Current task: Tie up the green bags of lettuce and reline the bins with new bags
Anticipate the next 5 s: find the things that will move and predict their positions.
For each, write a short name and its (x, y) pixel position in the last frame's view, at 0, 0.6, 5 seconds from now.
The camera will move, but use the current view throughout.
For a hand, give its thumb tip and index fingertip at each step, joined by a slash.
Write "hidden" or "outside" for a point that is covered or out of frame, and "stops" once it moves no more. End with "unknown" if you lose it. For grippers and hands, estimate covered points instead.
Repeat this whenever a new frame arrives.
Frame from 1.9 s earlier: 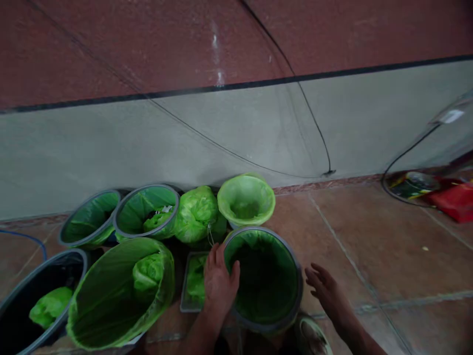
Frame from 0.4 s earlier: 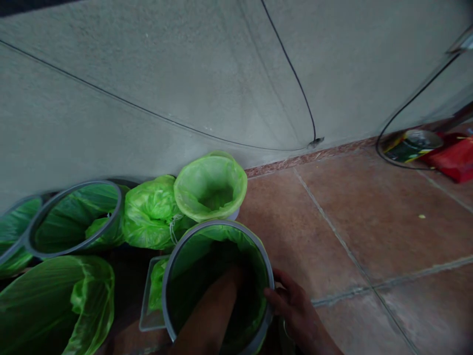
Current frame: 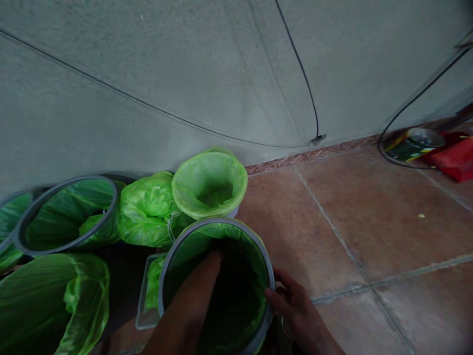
blue bin with grey rim and green liner: (217, 289) (215, 286) (310, 225)
left hand: (226, 303)/(213, 271) (252, 277)/(248, 275) (262, 224)/(257, 220)
right hand: (264, 288)/(258, 273) (268, 285)/(264, 271) (344, 239)/(347, 252)

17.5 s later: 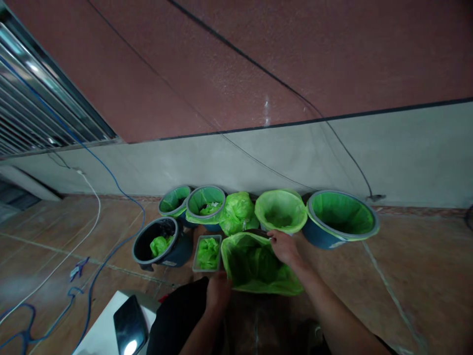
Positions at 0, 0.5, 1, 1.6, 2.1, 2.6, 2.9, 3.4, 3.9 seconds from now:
green bag with white drawstrings: (259, 264) (252, 262) (248, 272) (255, 261) (256, 267) (250, 265) (250, 265) (254, 272) (254, 268)
left hand: (230, 277)/(231, 276) (233, 240)/(233, 236) (248, 230)/(252, 223) (253, 242)/(259, 251) (258, 243)/(260, 253) (242, 238)/(245, 243) (245, 238)/(248, 246) (258, 256)/(262, 263) (256, 247)/(258, 258)
right hand: (272, 238)/(265, 234) (259, 224)/(258, 221) (240, 245)/(240, 241) (252, 225)/(254, 234) (264, 222)/(265, 229) (266, 264)/(277, 271) (258, 239)/(264, 254) (251, 249)/(260, 265) (261, 243)/(264, 237)

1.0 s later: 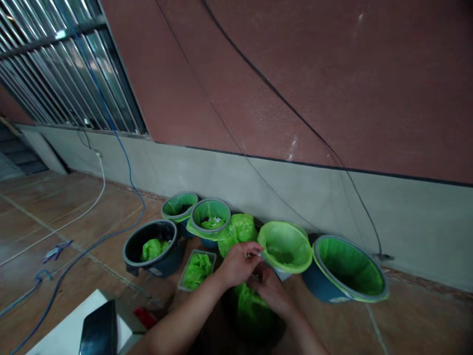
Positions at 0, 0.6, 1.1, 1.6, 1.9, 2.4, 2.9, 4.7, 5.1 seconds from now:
green bag with white drawstrings: (253, 309) (259, 297) (258, 305) (250, 300) (252, 300) (255, 310) (253, 304) (257, 311) (257, 304)
left hand: (260, 260)/(266, 253) (259, 274)/(262, 286) (263, 276)/(263, 289) (246, 265)/(248, 273) (250, 267)/(251, 276) (261, 291)/(264, 301) (260, 280)/(260, 294) (261, 287)/(261, 292) (259, 285)/(259, 291)
right hand: (247, 274)/(247, 270) (264, 256)/(263, 265) (275, 255)/(273, 263) (268, 303)/(279, 315) (267, 273)/(270, 291) (259, 282)/(265, 304) (266, 277)/(268, 271) (269, 290)/(261, 291) (291, 277)/(293, 266)

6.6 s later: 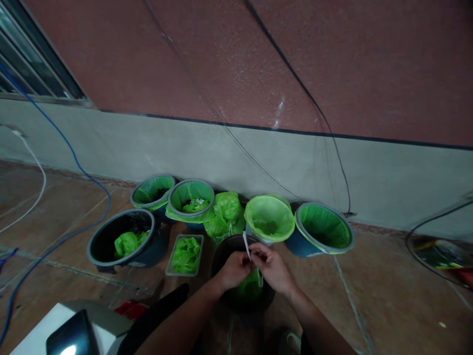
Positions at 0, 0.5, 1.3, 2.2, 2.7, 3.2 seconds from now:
green bag with white drawstrings: (247, 286) (246, 280) (248, 287) (250, 278) (251, 277) (247, 277)
left hand: (255, 267)/(257, 270) (248, 259)/(250, 260) (244, 260)/(251, 259) (237, 263)/(242, 267) (246, 284)/(248, 252) (242, 277)/(246, 272)
right hand: (252, 257)/(246, 250) (255, 262)/(253, 268) unknown

